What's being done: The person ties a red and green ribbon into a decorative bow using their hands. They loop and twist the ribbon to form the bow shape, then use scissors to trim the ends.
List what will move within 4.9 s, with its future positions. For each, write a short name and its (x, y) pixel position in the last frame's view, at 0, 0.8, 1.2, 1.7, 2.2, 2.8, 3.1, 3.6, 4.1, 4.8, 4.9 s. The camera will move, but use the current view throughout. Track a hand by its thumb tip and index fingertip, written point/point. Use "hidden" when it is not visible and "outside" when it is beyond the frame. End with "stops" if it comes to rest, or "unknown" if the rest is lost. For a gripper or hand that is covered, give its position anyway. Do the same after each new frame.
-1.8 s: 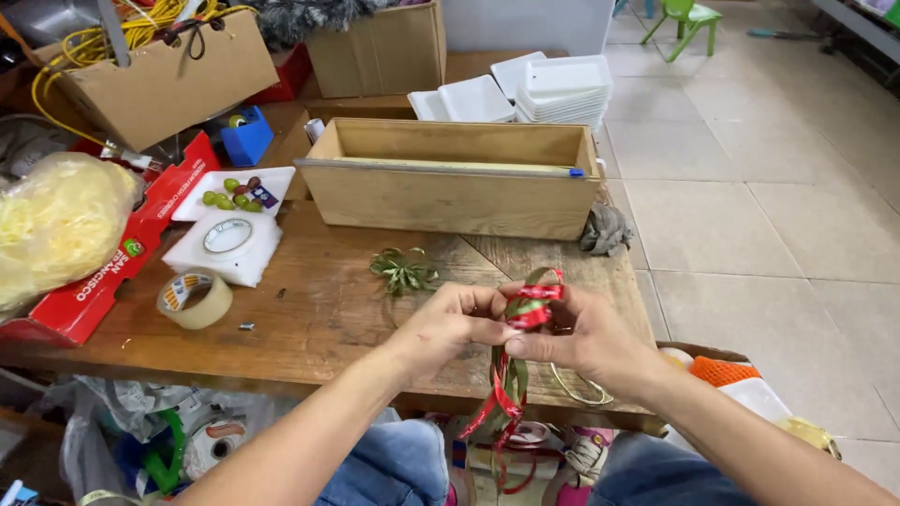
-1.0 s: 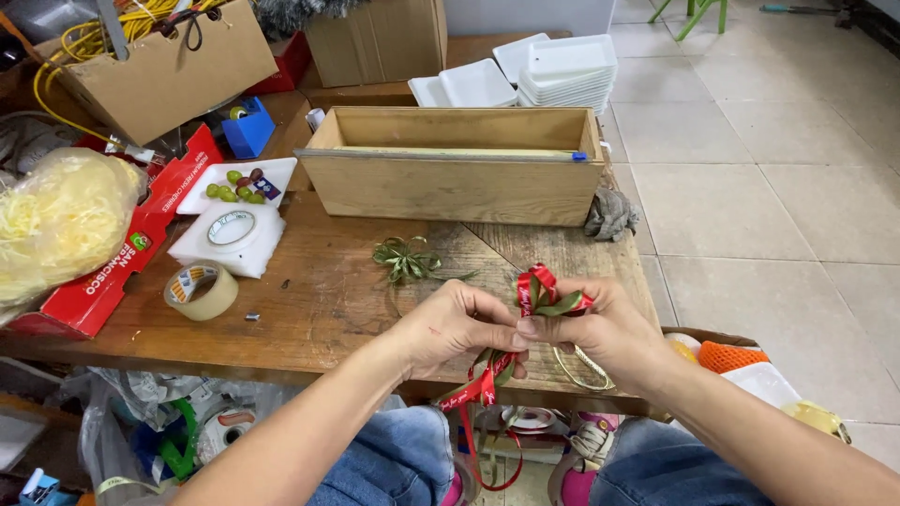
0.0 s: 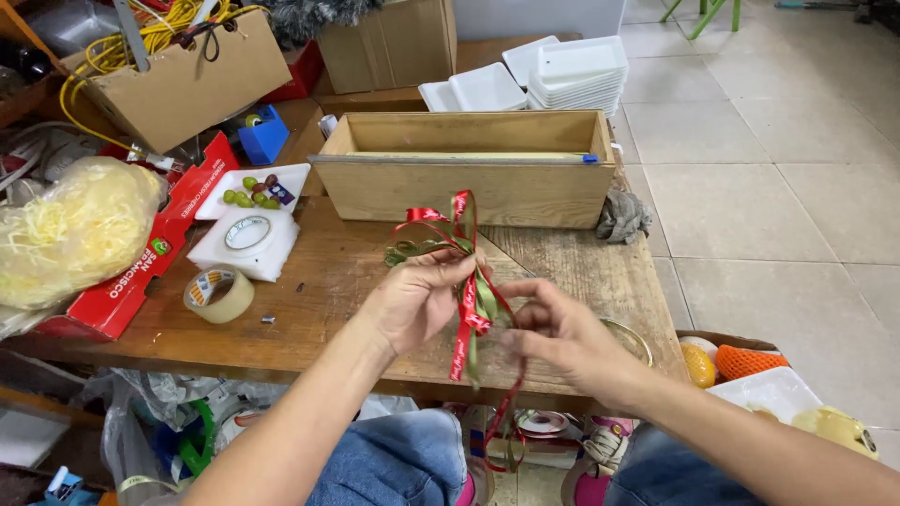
red and green ribbon bow: (467, 263) (444, 251) (445, 250) (441, 245) stops
left hand: (475, 265)/(479, 249) (445, 251)/(451, 238) (445, 249)/(451, 235) (440, 246)/(444, 231) (442, 241)/(438, 235) (441, 243)/(444, 227) stops
right hand: (502, 343)/(498, 289) (558, 306)/(545, 282) (547, 311)/(537, 298) (555, 303)/(545, 290) (548, 316)/(547, 284) (565, 295)/(557, 284) (572, 291)/(562, 285) (565, 308)/(561, 320) (563, 318)/(556, 322) (570, 320)/(568, 297) (573, 314)/(582, 296)

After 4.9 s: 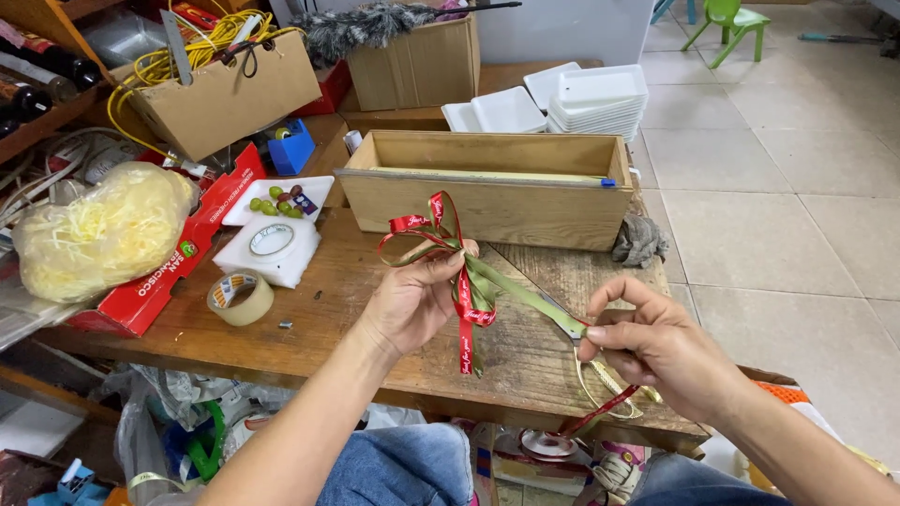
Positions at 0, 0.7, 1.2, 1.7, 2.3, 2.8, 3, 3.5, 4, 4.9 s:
red and green ribbon bow: (463, 259) (468, 260) (462, 256) (533, 341) (552, 345) (552, 348) (551, 351) (545, 362) (552, 369) (538, 341)
left hand: (462, 261)/(471, 244) (472, 263)/(461, 253) (464, 253)/(466, 250) (538, 351)/(550, 339) (561, 353)/(562, 341) (582, 364)/(567, 350) (577, 356)/(566, 344) (560, 384)/(558, 370) (550, 388)/(549, 379) (541, 351)/(536, 345)
right hand: (588, 335)/(598, 318) (591, 316)/(588, 305) (576, 341)/(566, 329) (581, 353)/(560, 353) (573, 346)/(564, 332) (569, 355)/(568, 350) (567, 356)/(568, 352) (563, 383)/(570, 334) (573, 369)/(575, 377) (568, 375)/(553, 340)

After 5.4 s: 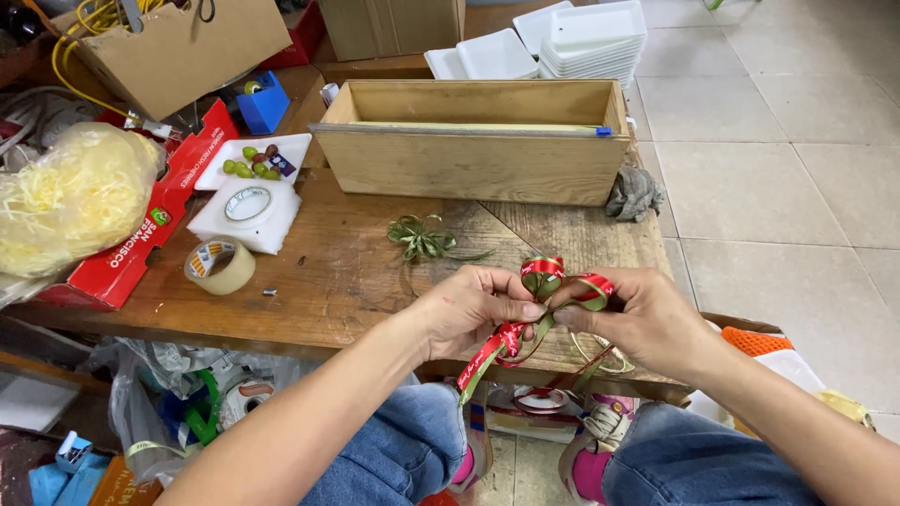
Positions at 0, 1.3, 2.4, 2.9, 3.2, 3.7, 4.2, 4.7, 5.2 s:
red and green ribbon bow: (539, 306) (549, 326) (538, 330) (541, 340) (544, 334) (544, 330) (540, 335) (536, 346) (417, 327)
left hand: (541, 318)/(538, 309) (545, 341)/(536, 336) (536, 348)/(533, 343) (538, 352)/(538, 344) (542, 347)/(540, 338) (543, 340)/(532, 333) (547, 348)/(549, 333) (549, 364)/(538, 351) (425, 325)/(438, 329)
right hand: (557, 325)/(554, 305) (553, 333)/(548, 323) (552, 351)/(541, 339) (558, 352)/(557, 333) (560, 348)/(561, 308) (568, 344)/(594, 323) (565, 341)/(587, 320) (557, 343)/(567, 316) (598, 368)/(585, 334)

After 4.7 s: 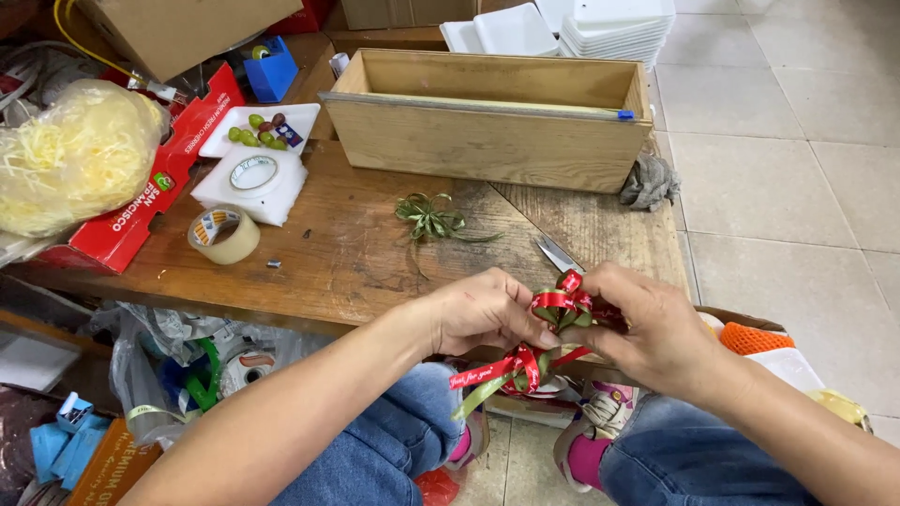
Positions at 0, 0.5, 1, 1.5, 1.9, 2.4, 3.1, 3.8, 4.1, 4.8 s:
red and green ribbon bow: (548, 332) (425, 307) (414, 378) (398, 372) (377, 367) (377, 366) (347, 353) (363, 350) (372, 376) (405, 435)
gold-handled scissors: (570, 267) (570, 267) (570, 267) (570, 267) (570, 267) (586, 291) (590, 294) (460, 462) (443, 464) (463, 446)
left hand: (562, 351)/(551, 337) (434, 304)/(446, 309) (419, 377)/(424, 375) (402, 376)/(405, 367) (381, 373)/(384, 359) (381, 366)/(372, 380) (350, 358)/(356, 355) (366, 356)/(373, 354) (374, 381)/(379, 380) (405, 429)/(396, 437)
right hand: (569, 330)/(582, 303) (609, 357)/(596, 322) (561, 447)/(574, 441) (533, 425)/(529, 421) (513, 449)/(507, 457) (627, 341)/(632, 319) (599, 346)/(630, 335) (532, 485)/outside (496, 457)/outside (504, 455)/(414, 491)

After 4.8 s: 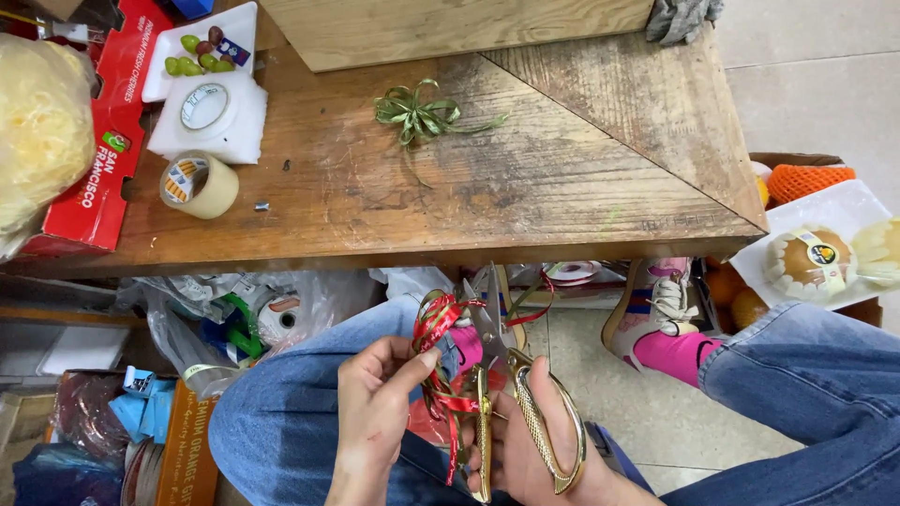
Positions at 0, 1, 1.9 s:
red and green ribbon bow: (437, 358) (406, 362) (404, 332)
gold-handled scissors: (499, 363) (539, 340) (586, 148)
left hand: (436, 353)/(428, 362) (403, 360)/(397, 366) (406, 332)/(412, 325)
right hand: (545, 359)/(459, 407) (530, 350)/(519, 382) (551, 323)/(543, 328)

